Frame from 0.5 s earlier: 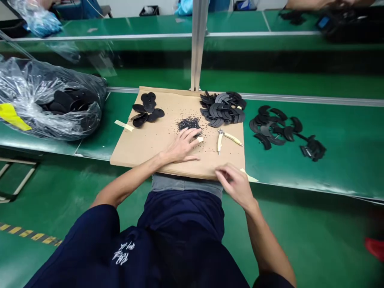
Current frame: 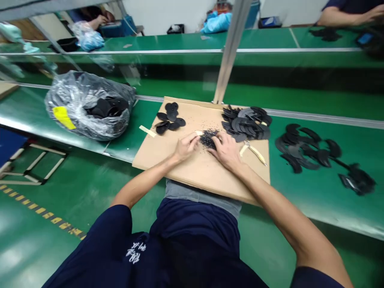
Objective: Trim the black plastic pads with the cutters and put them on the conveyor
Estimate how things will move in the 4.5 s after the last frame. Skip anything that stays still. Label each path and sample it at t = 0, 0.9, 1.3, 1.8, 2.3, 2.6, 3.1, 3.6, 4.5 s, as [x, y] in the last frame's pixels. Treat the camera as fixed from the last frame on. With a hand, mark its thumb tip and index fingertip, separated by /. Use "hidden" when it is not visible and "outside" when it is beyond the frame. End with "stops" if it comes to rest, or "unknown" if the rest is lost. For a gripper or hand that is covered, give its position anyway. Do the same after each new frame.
clear plastic bag of black discs: [91, 106] [91, 106] [91, 106] [94, 99] [100, 103] [104, 105] [113, 109] stops
left hand: [201, 134]/[203, 135] [198, 120]/[208, 120] [134, 115]/[131, 109] [126, 111]/[128, 115] [131, 117]/[133, 122] [141, 117]/[142, 123] [157, 119]/[159, 124] [153, 125]/[155, 128] [151, 131]/[154, 131]
right hand: [206, 149]/[209, 140] [194, 135]/[189, 125] [181, 122]/[177, 124] [120, 90]/[121, 88] [119, 95]/[122, 90] [129, 94]/[127, 92] [147, 98]/[142, 96] [126, 84]/[124, 89] [130, 94]/[132, 96]

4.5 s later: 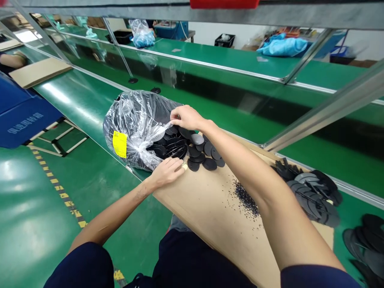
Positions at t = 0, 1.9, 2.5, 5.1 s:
clear plastic bag of black discs: [144, 130] [139, 130] [139, 130] [140, 138]
left hand: [181, 168]/[184, 168] [207, 130]/[203, 125] [214, 120]/[215, 119] unknown
right hand: [171, 121]/[172, 123] [230, 171]/[230, 159] [227, 159]/[224, 151] [164, 166]/[158, 139]

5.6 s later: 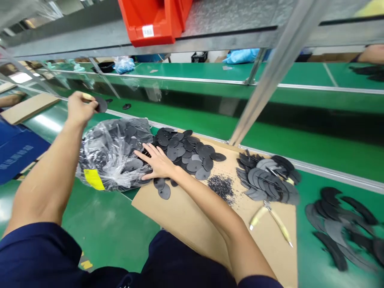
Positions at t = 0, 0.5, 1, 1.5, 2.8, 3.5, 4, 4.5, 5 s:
black round plastic pad: [100, 105] [185, 198] [206, 162] [214, 171] [221, 187] [223, 187] [224, 190] [227, 192] [223, 191]
black crescent plastic piece: hidden hidden [245, 157] [238, 189] [230, 187] [231, 186] [232, 187] [232, 186] [229, 194]
left hand: [101, 89]/[91, 98] [182, 197]/[190, 195] [207, 162]/[202, 152] [218, 168]/[209, 164] [221, 183]/[219, 175] [223, 184]/[221, 176] [224, 187]/[222, 180] [227, 184]/[221, 187] [227, 193]/[230, 185]
right hand: [140, 178]/[133, 151] [252, 171]/[248, 172] [243, 146]/[245, 150] [249, 178]/[232, 179] [224, 190]/[223, 187] [225, 191]/[224, 186] [228, 187]/[230, 194] [230, 187]/[231, 194] [227, 194]/[227, 194]

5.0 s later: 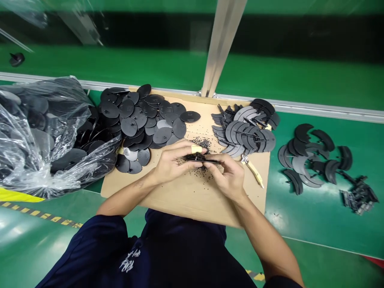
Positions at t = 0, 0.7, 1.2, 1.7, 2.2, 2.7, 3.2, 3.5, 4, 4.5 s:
cream-handled cutters: [250, 167] [250, 167] [250, 167] [250, 167] [250, 167] [250, 167] [254, 177] [226, 164] [213, 161] [212, 161]
black round plastic pad: [199, 159] [196, 161] [200, 168] [202, 168] [204, 160] [196, 162] [187, 154] [190, 156] stops
black crescent plastic piece: [207, 161] [203, 163] [207, 169] [207, 161] [209, 159] [200, 160] [191, 153] [194, 157] stops
left hand: [203, 162]/[207, 151] [204, 166]/[207, 155] [194, 167]/[211, 161] [201, 152]/[204, 156] [196, 150]/[200, 147] [201, 163]/[200, 154] [189, 154]/[192, 149] [191, 157]/[195, 150] [193, 159]/[197, 151] [193, 160]/[198, 154]
right hand: [205, 161]/[204, 160] [201, 163]/[200, 161] [206, 169]/[204, 166] [205, 162]/[210, 159] [208, 162]/[211, 162] [217, 173]/[228, 160] [251, 182]/[247, 173] [217, 167]/[212, 154] [206, 167]/[202, 150] [206, 166]/[202, 152]

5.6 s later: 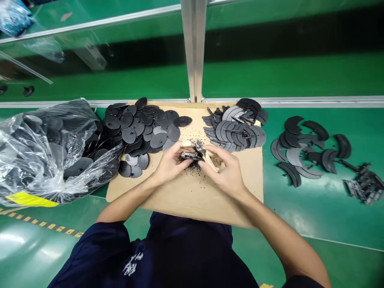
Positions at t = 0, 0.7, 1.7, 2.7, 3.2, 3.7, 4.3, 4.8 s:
cream-handled cutters: [210, 161] [199, 154] [203, 156] [209, 164] [220, 165] [222, 168] [244, 166] [244, 166]
black round plastic pad: [190, 156] [175, 150] [177, 153] [187, 159] [167, 85] [152, 86] stops
black crescent plastic piece: [194, 157] [178, 151] [179, 154] [191, 163] [170, 84] [154, 85] stops
black crescent plastic piece: hidden hidden hidden hidden hidden hidden [206, 140] [210, 150]
left hand: [193, 157]/[193, 149] [182, 156]/[180, 151] [184, 157]/[182, 155] [190, 151]/[195, 151] [166, 83]/[170, 82] [218, 112]/[218, 115] [199, 132]/[201, 135] [189, 123]/[190, 119]
right hand: [201, 159]/[200, 147] [197, 158]/[192, 146] [200, 157]/[196, 148] [209, 162]/[202, 157] [219, 168]/[212, 158] [220, 169]/[217, 161] [206, 148]/[203, 131] [209, 143]/[213, 141]

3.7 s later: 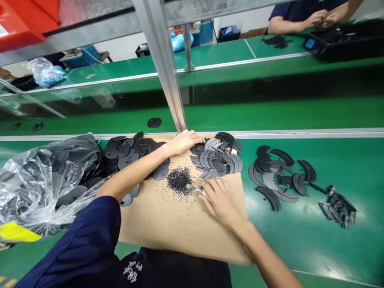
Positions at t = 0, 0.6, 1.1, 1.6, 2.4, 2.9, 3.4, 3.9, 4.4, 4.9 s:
cream-handled cutters: [202, 191] [222, 189] stops
black round plastic pad: [170, 150] [170, 150] [174, 149] [168, 171] [175, 177] [174, 178] [173, 183] [173, 184] [171, 184] [158, 175]
black crescent plastic piece: hidden [185, 166] [189, 175] [184, 173] [182, 172] [180, 173] [178, 183] [177, 184] [175, 182] [159, 168]
left hand: [197, 143]/[198, 145] [179, 160]/[182, 162] [174, 152]/[175, 149] [170, 167]/[167, 158] [175, 171]/[173, 166] [177, 176]/[174, 165] [175, 185]/[178, 174] [175, 183]/[177, 176] [163, 179]/[176, 178] [155, 163]/[159, 165]
right hand: [200, 193]/[198, 185] [186, 173]/[182, 159] [187, 168]/[192, 167] [176, 176]/[183, 174] [174, 179]/[182, 177] [177, 176]/[184, 181] [178, 184]/[179, 183] [175, 185]/[177, 185] [173, 184]/[175, 181] [198, 202]/[202, 183]

